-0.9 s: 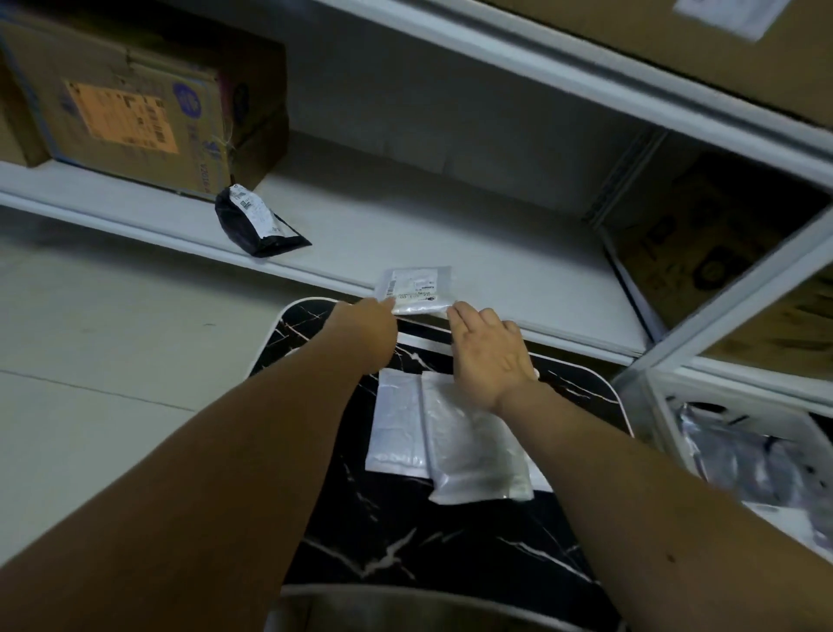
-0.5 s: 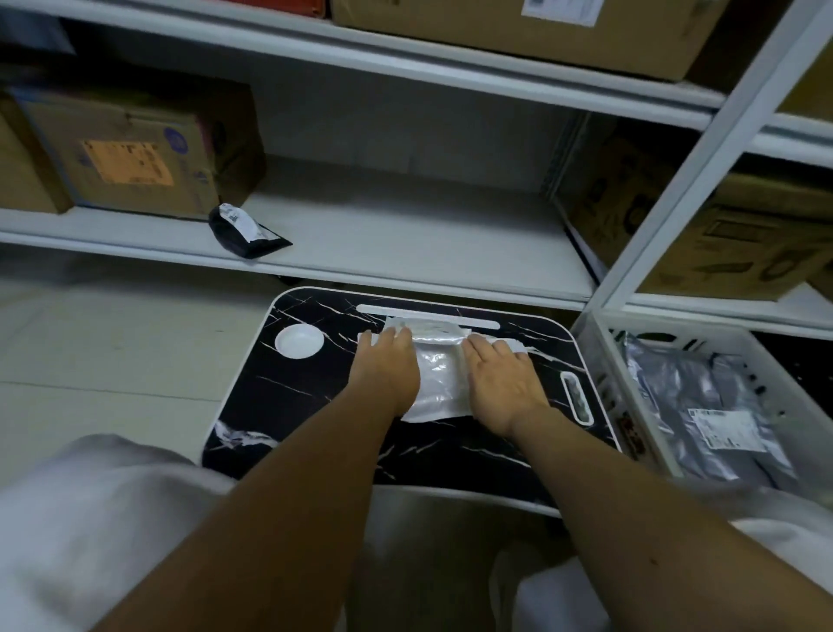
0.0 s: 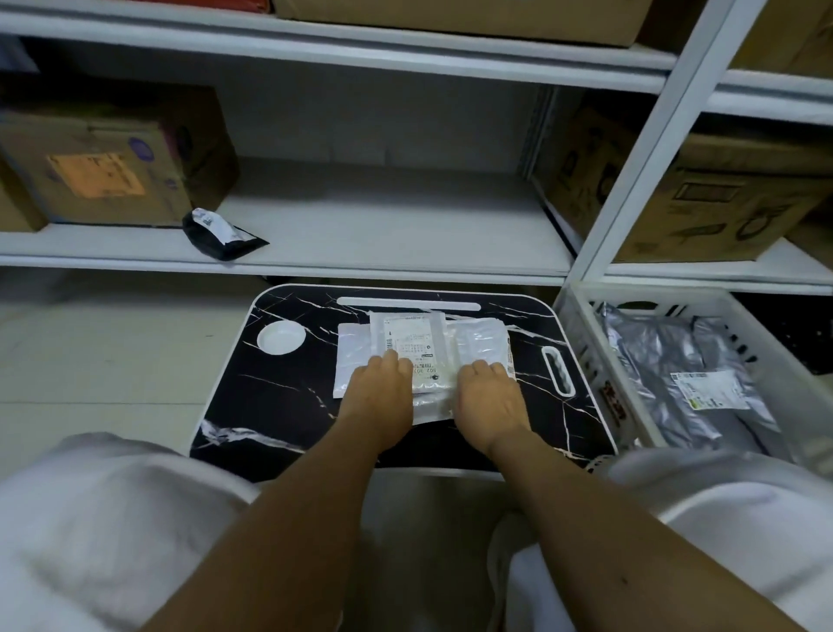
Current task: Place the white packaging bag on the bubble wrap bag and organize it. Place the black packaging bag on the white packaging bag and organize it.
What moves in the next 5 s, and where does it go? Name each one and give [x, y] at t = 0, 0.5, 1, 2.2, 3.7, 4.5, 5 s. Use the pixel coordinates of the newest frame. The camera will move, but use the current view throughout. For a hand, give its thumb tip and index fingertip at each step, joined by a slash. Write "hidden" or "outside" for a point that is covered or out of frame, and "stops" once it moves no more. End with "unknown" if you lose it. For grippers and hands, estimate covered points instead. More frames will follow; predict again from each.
small white packaging bag: [410, 347] [399, 310] [397, 297] [406, 304] stops
black packaging bag with white label: [220, 236] [220, 236] [220, 236] [220, 236] [365, 284] [423, 347] [410, 356]
left hand: [401, 386]/[404, 370] [417, 382]/[411, 344] [418, 367]/[405, 326] [236, 301]/[226, 283] [335, 325]/[341, 287] [409, 329]/[408, 298] [403, 382]/[392, 360]
right hand: [462, 387]/[460, 376] [419, 377]/[420, 348] [411, 353]/[411, 328] [272, 289]/[264, 277] [400, 323]/[375, 284] [426, 345]/[437, 314] [407, 382]/[409, 354]

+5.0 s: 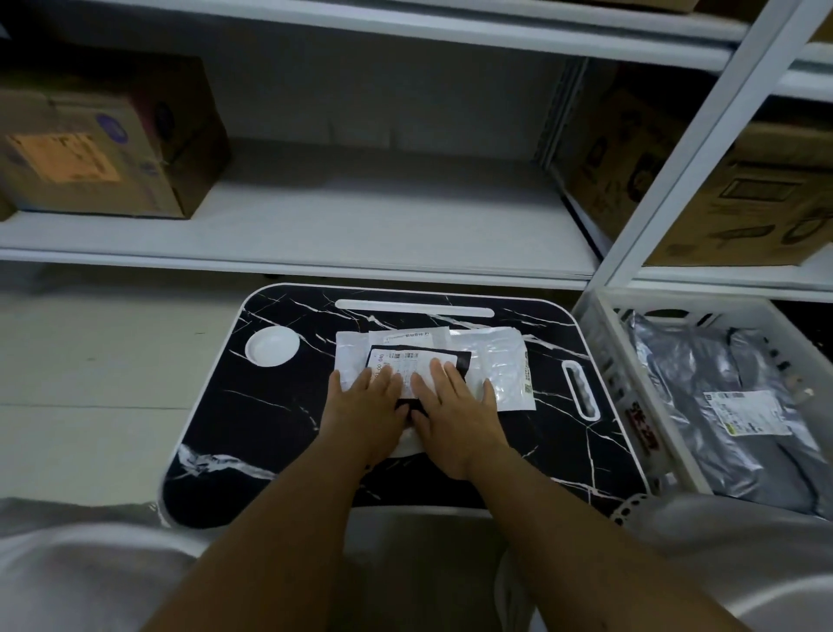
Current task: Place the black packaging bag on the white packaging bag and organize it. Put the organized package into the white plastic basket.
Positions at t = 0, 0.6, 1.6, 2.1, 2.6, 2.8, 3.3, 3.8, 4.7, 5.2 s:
small white packaging bag: [410, 339] [410, 339] [408, 336] [403, 342] [481, 311] [644, 259] outside outside outside outside
black packaging bag with white label: [416, 373] [415, 375] [417, 376] [405, 377] [451, 330] [534, 286] [811, 383] outside [832, 562] outside
translucent bubble wrap bag: [409, 442] [409, 442] [437, 429] [429, 439] [491, 409] [614, 384] outside outside [772, 453] [780, 449]
large white padded mailer: [488, 365] [488, 365] [480, 353] [472, 355] [556, 314] [700, 271] outside outside hidden hidden
left hand: [407, 406]/[395, 376] [407, 392]/[391, 355] [399, 365]/[332, 367] [395, 378]/[353, 392] [438, 342]/[392, 348] [517, 297]/[465, 296] [767, 376]/[711, 339] [786, 466]/[804, 444] [746, 496]/[742, 470] [732, 494]/[745, 476]
right hand: [412, 407]/[415, 371] [412, 383]/[416, 347] [452, 365]/[523, 364] [432, 372]/[488, 373] [492, 322]/[560, 303] [602, 279]/[682, 261] outside outside [731, 484]/[752, 486] [754, 488]/[787, 491]

